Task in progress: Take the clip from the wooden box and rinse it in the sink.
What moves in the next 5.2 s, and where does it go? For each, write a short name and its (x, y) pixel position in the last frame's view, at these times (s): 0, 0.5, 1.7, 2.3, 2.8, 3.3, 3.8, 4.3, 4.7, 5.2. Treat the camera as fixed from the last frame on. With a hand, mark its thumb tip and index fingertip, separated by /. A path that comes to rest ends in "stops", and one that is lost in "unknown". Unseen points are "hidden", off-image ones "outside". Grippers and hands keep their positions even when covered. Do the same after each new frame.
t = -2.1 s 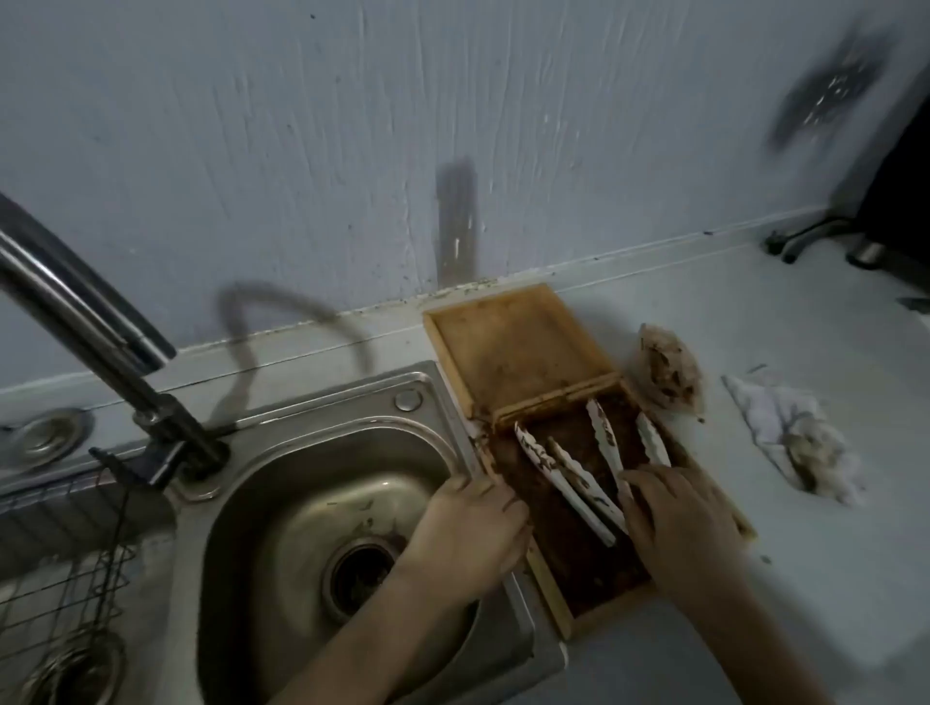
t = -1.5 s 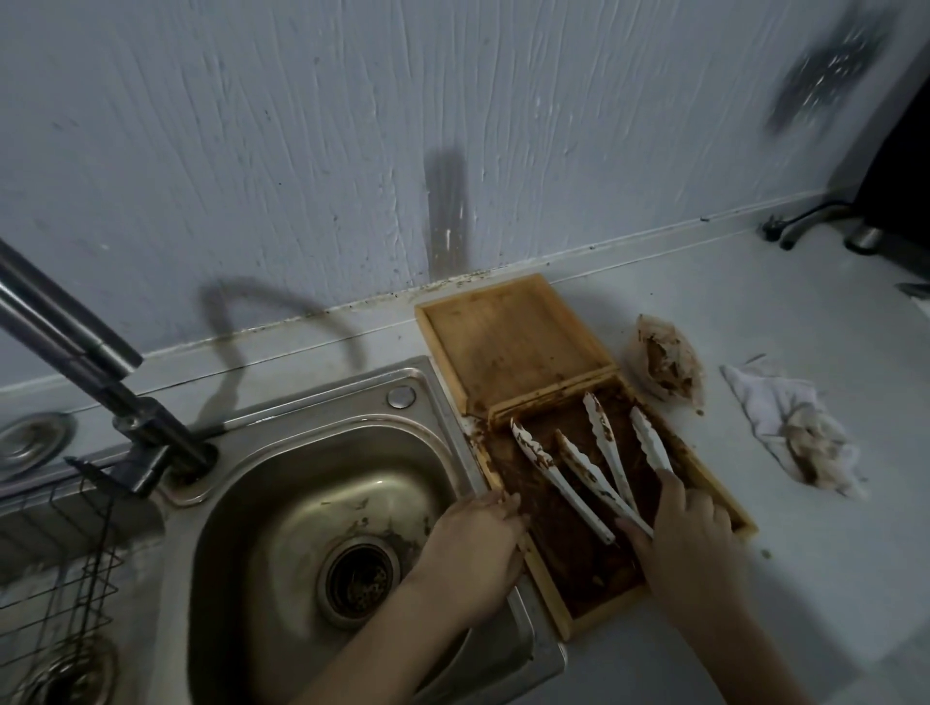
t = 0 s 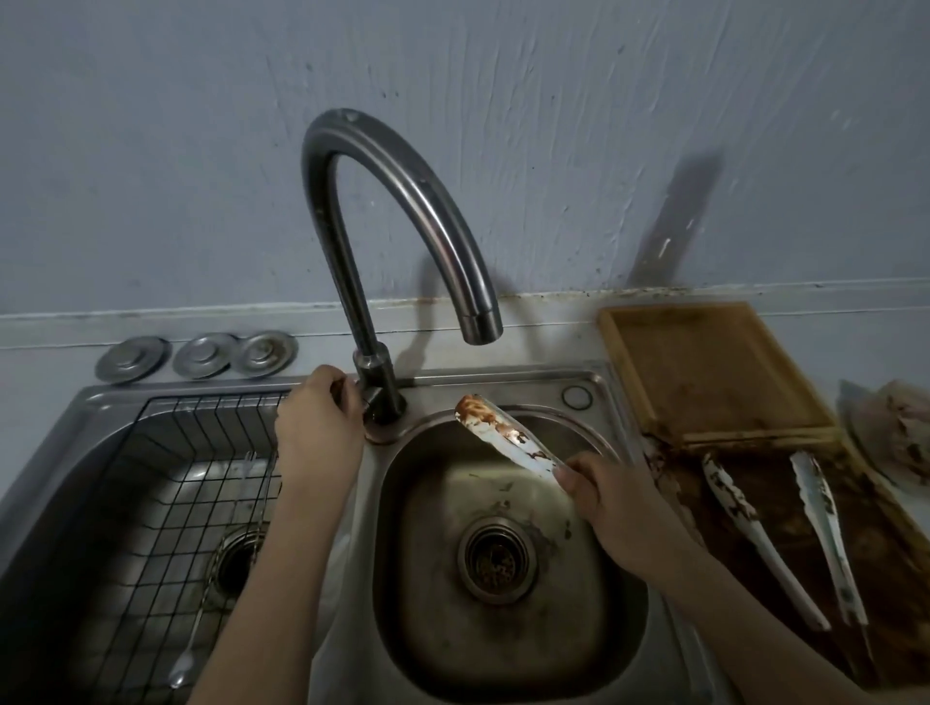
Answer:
white plastic tongs: (535, 456) (521, 461) (516, 467) (460, 455) (460, 455) (468, 453) (452, 465) (467, 487) (496, 506) (498, 498)
left hand: (344, 377)/(345, 384) (340, 389)/(347, 387) (325, 405)/(334, 401) (489, 472)/(492, 476) (484, 471)/(489, 464) (464, 445)/(480, 440) (470, 473)/(480, 458) (454, 461)/(484, 481) (494, 469)/(512, 496) (464, 495)/(455, 492)
right hand: (554, 459)/(553, 471) (539, 466)/(541, 493) (534, 470)/(532, 490) (485, 447)/(475, 495) (490, 445)/(480, 488) (494, 452)/(489, 474) (468, 453)/(480, 468) (480, 468)/(479, 517) (511, 494)/(515, 540) (515, 487)/(521, 538)

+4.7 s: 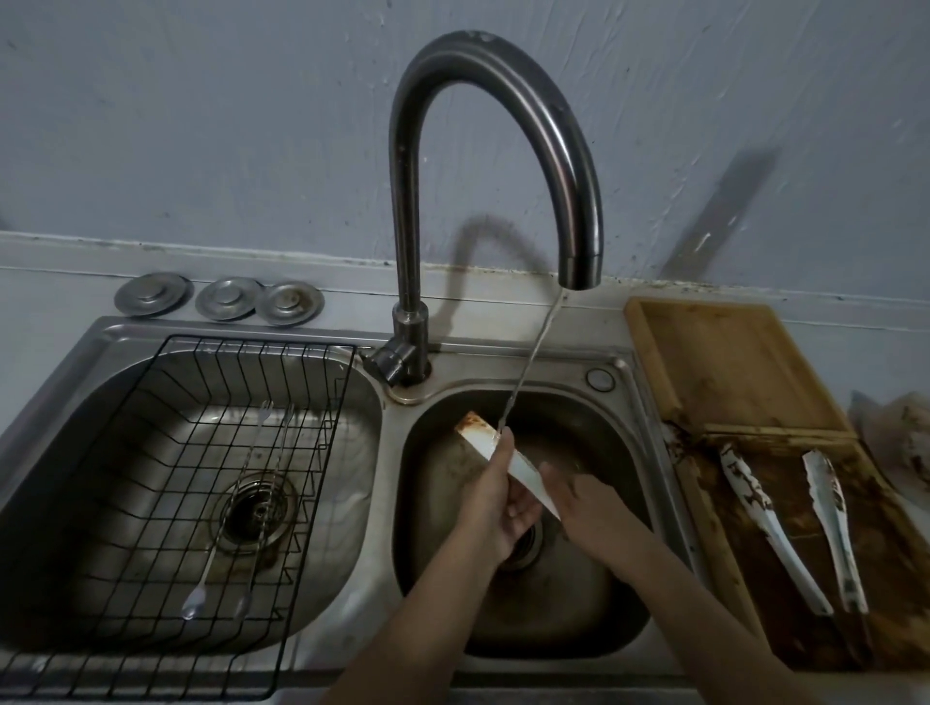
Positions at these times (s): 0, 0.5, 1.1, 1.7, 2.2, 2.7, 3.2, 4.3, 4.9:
white plastic tongs: (523, 471) (527, 464) (531, 478) (559, 459) (570, 456) (567, 441) (550, 431) (547, 437) (561, 461)
left hand: (526, 436)/(536, 465) (490, 459)/(479, 457) (530, 458)/(498, 419) (477, 432)/(481, 420) (493, 438)/(489, 414) (520, 435)/(492, 406) (493, 416)/(486, 402) (461, 356)/(465, 337) (511, 430)/(515, 399)
right hand: (542, 460)/(542, 505) (547, 454)/(546, 504) (544, 472)/(546, 514) (547, 481)/(588, 439) (564, 493)/(600, 465) (556, 480)/(589, 454) (526, 475)/(560, 444) (539, 484)/(550, 476) (571, 501)/(566, 473)

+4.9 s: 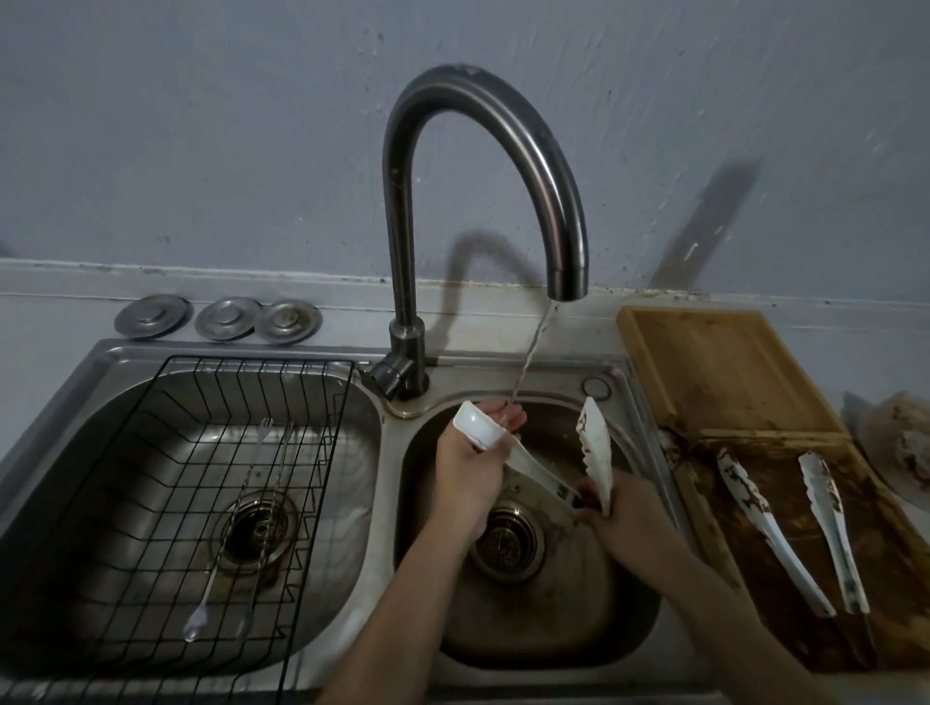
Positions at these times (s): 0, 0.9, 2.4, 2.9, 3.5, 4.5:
white plastic tongs: (559, 468) (530, 440) (564, 433) (579, 436) (576, 442) (560, 429)
left hand: (509, 439)/(511, 408) (570, 471)/(575, 424) (506, 405)/(499, 437) (508, 447)/(504, 406) (482, 430)/(507, 438) (522, 434)/(501, 421)
right hand: (571, 508)/(565, 481) (581, 464)/(569, 474) (592, 384)/(619, 419) (637, 383)/(656, 432) (608, 447)/(611, 426) (590, 443)/(596, 458)

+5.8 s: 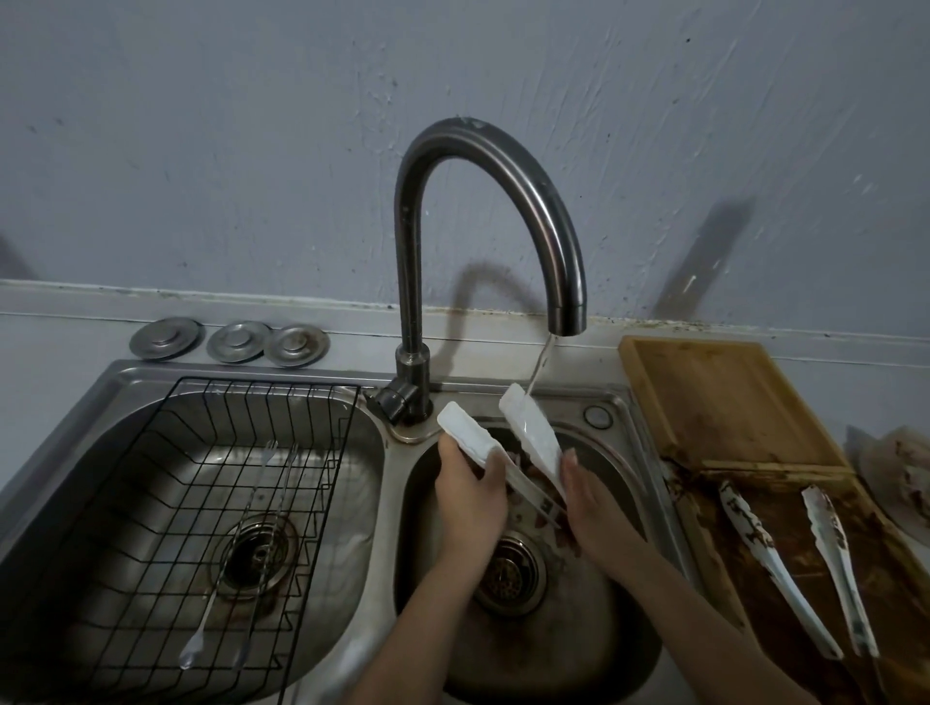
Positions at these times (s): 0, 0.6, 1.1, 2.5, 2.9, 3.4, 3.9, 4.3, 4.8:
white plastic tongs: (526, 465) (514, 478) (524, 491) (538, 438) (522, 433) (514, 451) (503, 480) (504, 471) (533, 519)
left hand: (497, 445)/(478, 429) (494, 424)/(508, 446) (467, 398)/(487, 401) (491, 457)/(501, 417) (478, 456)/(472, 443) (437, 434)/(444, 484) (415, 445)/(431, 476) (396, 400)/(370, 395) (391, 396)/(364, 368)
right hand: (557, 450)/(532, 493) (522, 452)/(523, 524) (536, 473)/(538, 540) (534, 433)/(563, 427) (516, 460)/(515, 431) (513, 436)/(533, 424) (492, 458)/(524, 482) (520, 461)/(535, 510) (552, 521)/(544, 524)

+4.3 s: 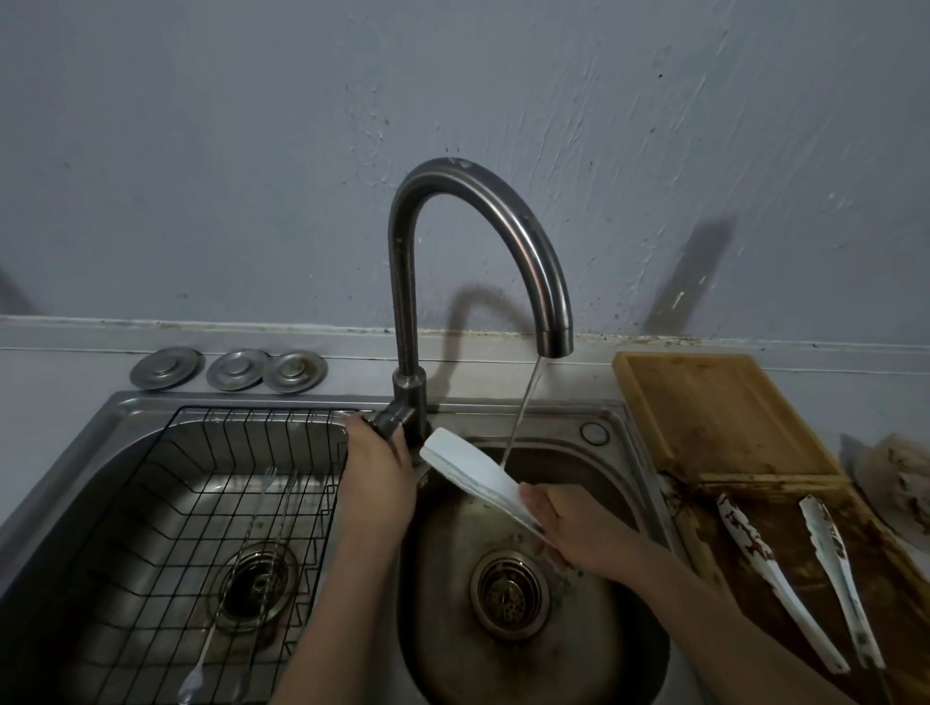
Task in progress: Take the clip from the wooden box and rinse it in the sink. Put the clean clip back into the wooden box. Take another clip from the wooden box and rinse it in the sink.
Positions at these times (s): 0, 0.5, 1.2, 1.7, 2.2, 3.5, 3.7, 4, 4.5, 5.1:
white plastic tongs: (501, 491) (532, 538) (595, 559) (737, 418) (712, 412) (711, 421) stops
white plastic tongs: (818, 597) (818, 597) (818, 597) (818, 597) (818, 597) (820, 575) (795, 514) (675, 504) (564, 499) (535, 490)
left hand: (393, 424)/(368, 418) (388, 419)/(361, 392) (474, 425)/(385, 405) (653, 455)/(665, 437) (644, 465)/(669, 431) (709, 602)/(754, 596) (689, 546)/(722, 537) (538, 438)/(557, 412) (402, 400)/(390, 381) (387, 390)/(390, 409)
right hand: (517, 480)/(533, 529) (551, 540)/(543, 543) (589, 571)/(606, 559) (723, 430)/(765, 408) (700, 422)/(737, 409) (821, 595)/(830, 586) (831, 544)/(811, 532) (716, 504)/(680, 503) (585, 487)/(562, 498) (543, 488)/(529, 495)

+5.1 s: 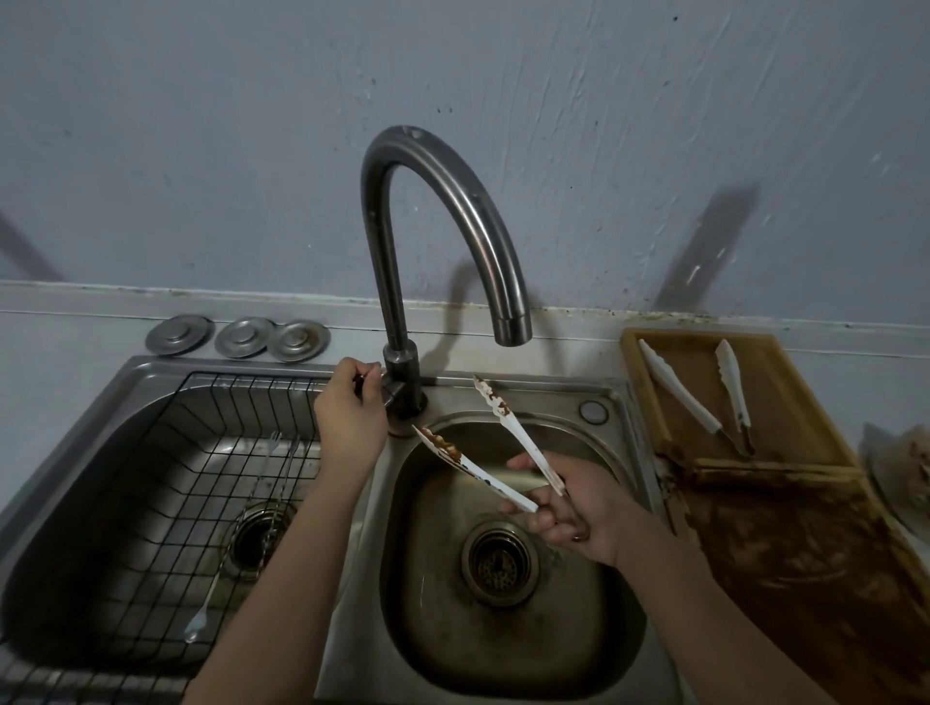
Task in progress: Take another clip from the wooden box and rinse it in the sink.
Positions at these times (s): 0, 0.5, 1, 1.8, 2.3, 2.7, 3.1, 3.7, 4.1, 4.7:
white plastic tongs: (519, 468) (515, 477) (511, 475) (524, 467) (508, 472) (505, 486) (515, 481) (528, 506) (526, 483) (539, 512)
left hand: (374, 365)/(376, 383) (369, 376)/(370, 392) (366, 381)/(370, 399) (499, 452)/(512, 484) (510, 467)/(508, 479) (478, 448)/(506, 473) (497, 448)/(528, 481) (537, 523)/(536, 473) (485, 489)/(488, 494) (503, 491)/(505, 478)
right hand: (524, 467)/(507, 474) (519, 474)/(504, 484) (517, 476)/(499, 483) (555, 453)/(534, 482) (547, 459)/(528, 484) (524, 479)/(524, 521) (535, 472)/(538, 511) (541, 489)/(549, 530) (548, 463)/(567, 512) (561, 488)/(579, 536)

